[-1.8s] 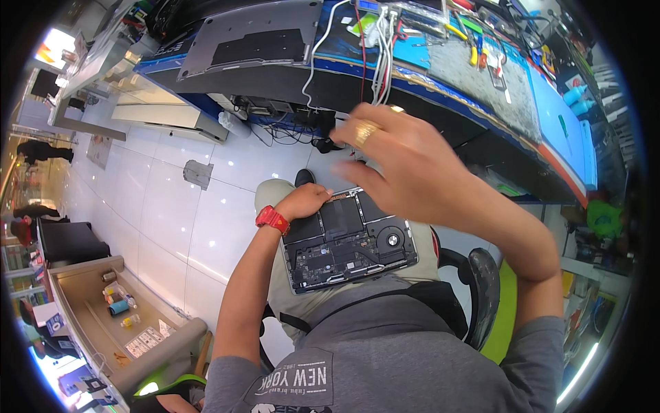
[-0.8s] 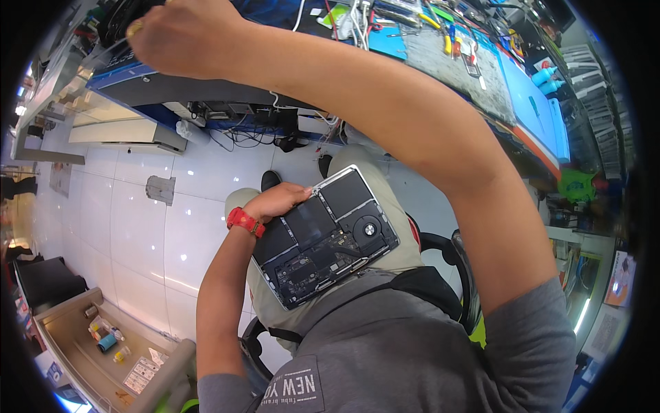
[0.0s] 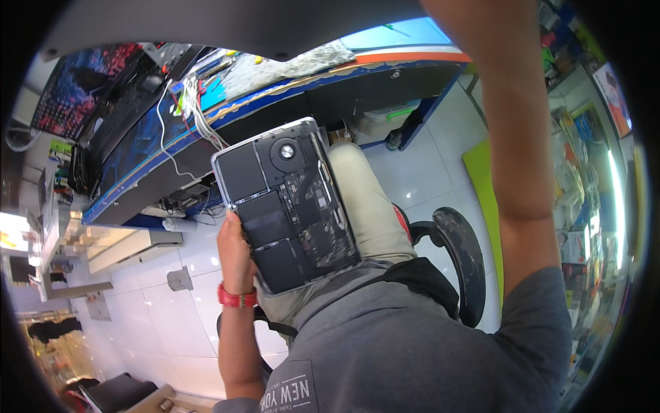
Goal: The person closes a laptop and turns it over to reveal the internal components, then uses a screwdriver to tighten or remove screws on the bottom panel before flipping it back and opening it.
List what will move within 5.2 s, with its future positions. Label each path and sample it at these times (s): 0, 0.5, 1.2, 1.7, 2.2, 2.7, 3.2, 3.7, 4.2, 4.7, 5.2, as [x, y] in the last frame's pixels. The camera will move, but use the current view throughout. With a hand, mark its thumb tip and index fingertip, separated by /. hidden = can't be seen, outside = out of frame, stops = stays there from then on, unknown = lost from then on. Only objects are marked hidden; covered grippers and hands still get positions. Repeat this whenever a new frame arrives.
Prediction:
gray laptop: [286, 206] [323, 215] [324, 229] [319, 221] [327, 227] [334, 220] stops
gray laptop bottom cover: [237, 19] [332, 51] [347, 162] [374, 174] [360, 178] [330, 207] [327, 205] [339, 206] [341, 202] stops
left hand: [228, 211]/[250, 205] [281, 236]/[294, 225] [288, 239]/[305, 237] [259, 192]/[255, 202] [261, 230]/[261, 243] [261, 227]/[270, 237] [272, 234]/[281, 242] [269, 229]/[277, 237] [272, 224]/[265, 223] stops

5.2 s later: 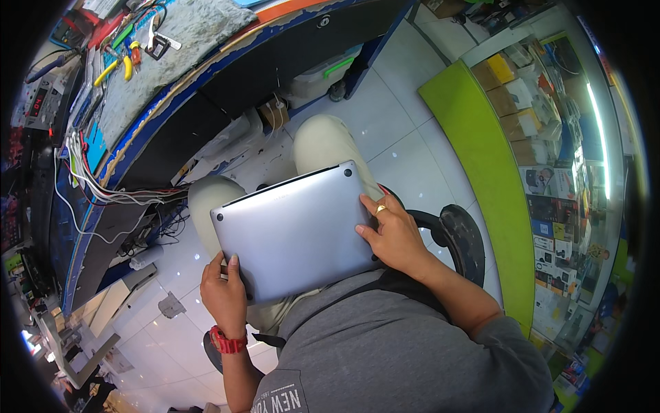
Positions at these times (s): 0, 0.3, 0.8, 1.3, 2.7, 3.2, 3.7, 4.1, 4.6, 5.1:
left hand: [233, 259]/[222, 254] [233, 259]/[223, 255] [233, 259]/[221, 256] [235, 259]/[224, 257] [219, 218]/[210, 209] [222, 233]/[213, 227] [218, 232]/[210, 227] [218, 231]/[210, 229] [219, 229]/[212, 235] [218, 226]/[217, 237]
right hand: [361, 229]/[363, 197] [360, 231]/[363, 198] [359, 231]/[363, 198] [362, 230]/[365, 196] [363, 231]/[366, 199] [357, 229]/[369, 197] [355, 218]/[367, 193] [354, 217]/[367, 195] [354, 213]/[366, 190] [357, 212]/[369, 179]

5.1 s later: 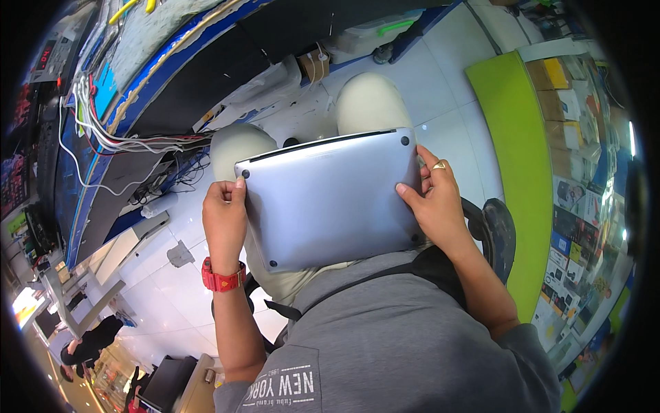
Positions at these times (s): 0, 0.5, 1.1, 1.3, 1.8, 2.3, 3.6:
right hand: [400, 186]/[417, 152] [395, 191]/[409, 153] stops

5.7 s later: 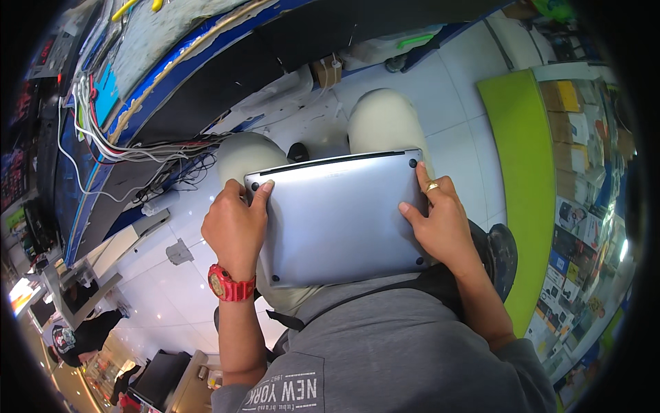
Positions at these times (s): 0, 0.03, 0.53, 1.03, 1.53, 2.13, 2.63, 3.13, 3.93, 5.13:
gray laptop: [340, 217] [341, 217] [343, 216] [342, 219] [346, 216] [346, 216] [346, 215] [352, 208] [376, 217] [344, 219]
gray laptop bottom cover: [340, 219] [341, 219] [343, 218] [342, 220] [346, 217] [346, 217] [346, 216] [351, 209] [378, 224] [345, 222]
left hand: [268, 186]/[244, 201] [268, 186]/[244, 201] [278, 181]/[257, 173] [334, 170]/[321, 164] [356, 165]/[339, 165] [380, 164]/[363, 165] [377, 161]/[360, 161] [373, 151]/[355, 153] [394, 194]/[374, 184] [249, 204]/[259, 186]
right hand: [405, 209]/[421, 168] [405, 209]/[421, 168] [404, 209]/[419, 169] [403, 210]/[419, 168] [401, 210]/[418, 167] [400, 208]/[416, 165] [401, 205]/[416, 164] [398, 185]/[417, 142] [421, 197]/[420, 176] [442, 174]/[437, 160]

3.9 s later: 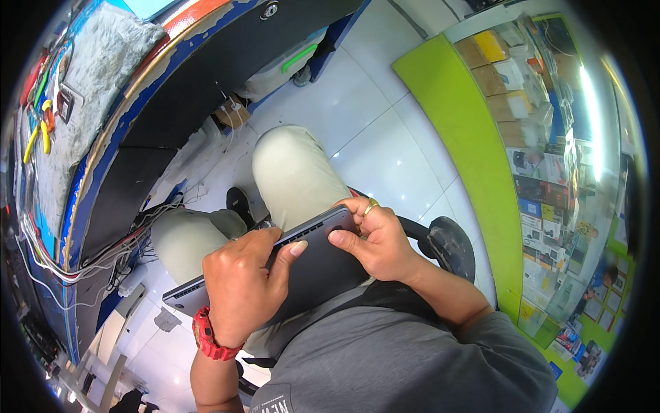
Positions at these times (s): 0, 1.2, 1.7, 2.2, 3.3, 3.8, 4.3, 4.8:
gray laptop: [289, 271] [271, 271] [269, 272] [266, 282] [276, 249] [271, 232] [280, 240] [283, 244]
gray laptop bottom cover: [293, 276] [273, 273] [271, 275] [268, 286] [276, 249] [271, 232] [280, 240] [283, 244]
left hand: [297, 246]/[276, 241] [189, 282]/[194, 260] [191, 281]/[192, 263] [192, 299]/[184, 276] [254, 219]/[241, 214] [255, 178]/[250, 174] [267, 177]/[262, 179] [271, 191]/[263, 192]
right hand: [330, 235]/[326, 212] [352, 196]/[346, 181] [350, 195]/[344, 180] [353, 213]/[348, 193] [325, 209]/[316, 194] [347, 227]/[339, 212] [346, 238]/[336, 224] [344, 241]/[339, 230]

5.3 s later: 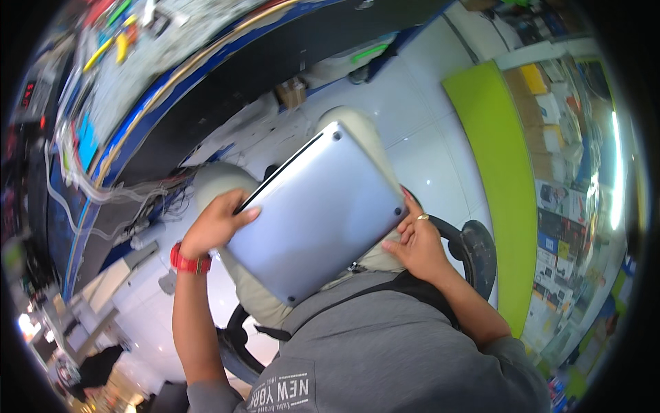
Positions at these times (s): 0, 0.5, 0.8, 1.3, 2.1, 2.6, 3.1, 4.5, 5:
gray laptop: [315, 212] [312, 207] [316, 205] [321, 203] [314, 197] [301, 202] [296, 206] [317, 274] [330, 273]
gray laptop bottom cover: [315, 212] [312, 207] [316, 205] [321, 203] [314, 197] [301, 202] [299, 208] [320, 279] [354, 271]
left hand: [261, 210]/[251, 212] [274, 187]/[268, 188] [274, 176]/[271, 181] [275, 179]/[269, 182] [269, 181]/[267, 187] [258, 213]/[250, 218] [247, 261]/[243, 245] [256, 304]/[257, 280] [267, 313]/[265, 292]
right hand: [386, 239]/[402, 201] [333, 272]/[334, 252] [328, 276]/[331, 248] [329, 279]/[334, 257] [332, 261]/[335, 248] [365, 211]/[377, 199] [324, 129]/[331, 104] [382, 217]/[404, 165] [271, 320]/[270, 304]

